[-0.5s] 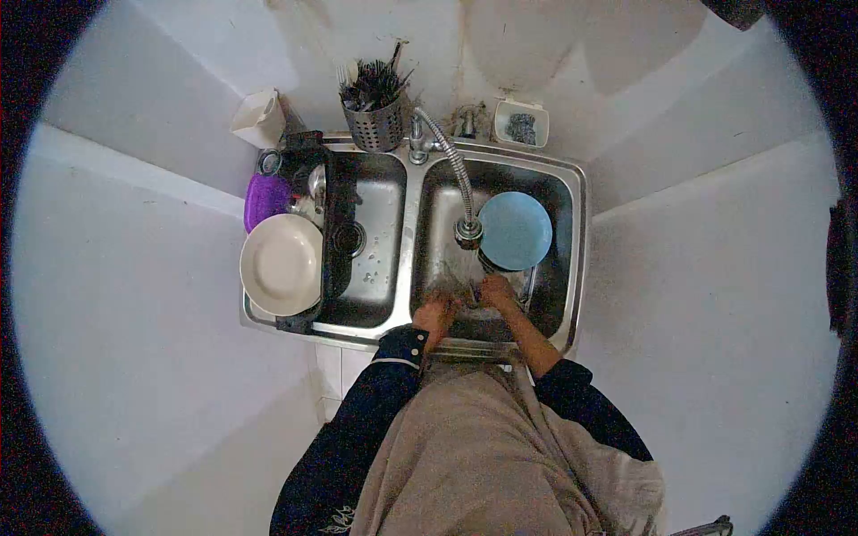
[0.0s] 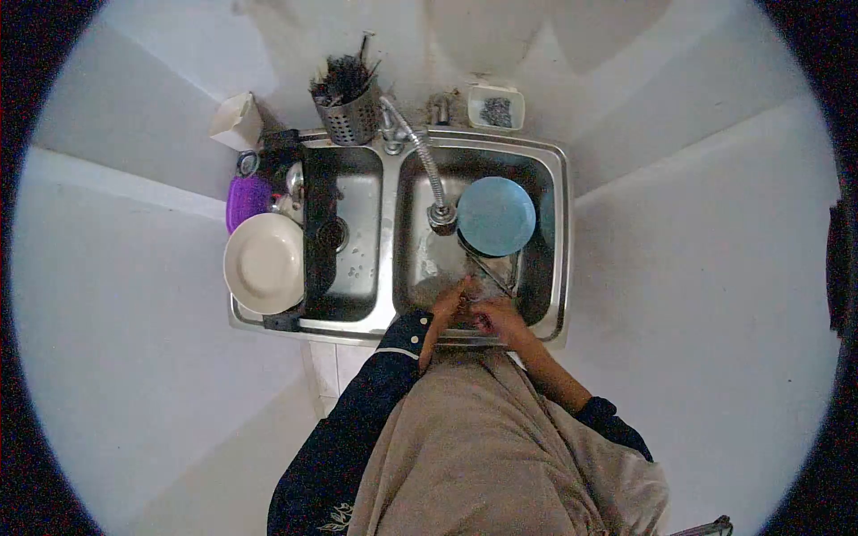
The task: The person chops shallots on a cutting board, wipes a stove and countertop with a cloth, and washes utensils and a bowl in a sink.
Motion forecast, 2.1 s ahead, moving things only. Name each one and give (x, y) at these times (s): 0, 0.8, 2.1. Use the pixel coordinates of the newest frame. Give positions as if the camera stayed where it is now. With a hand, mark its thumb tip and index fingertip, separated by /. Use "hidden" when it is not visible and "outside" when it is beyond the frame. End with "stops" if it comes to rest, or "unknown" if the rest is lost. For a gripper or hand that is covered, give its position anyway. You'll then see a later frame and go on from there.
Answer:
metal spoon: (465, 303) (434, 288) (458, 285)
left hand: (469, 287)/(473, 298) (435, 304)/(441, 308) (455, 291)/(455, 288)
right hand: (472, 313)/(476, 317) (471, 304)/(472, 291) (470, 269)/(474, 262)

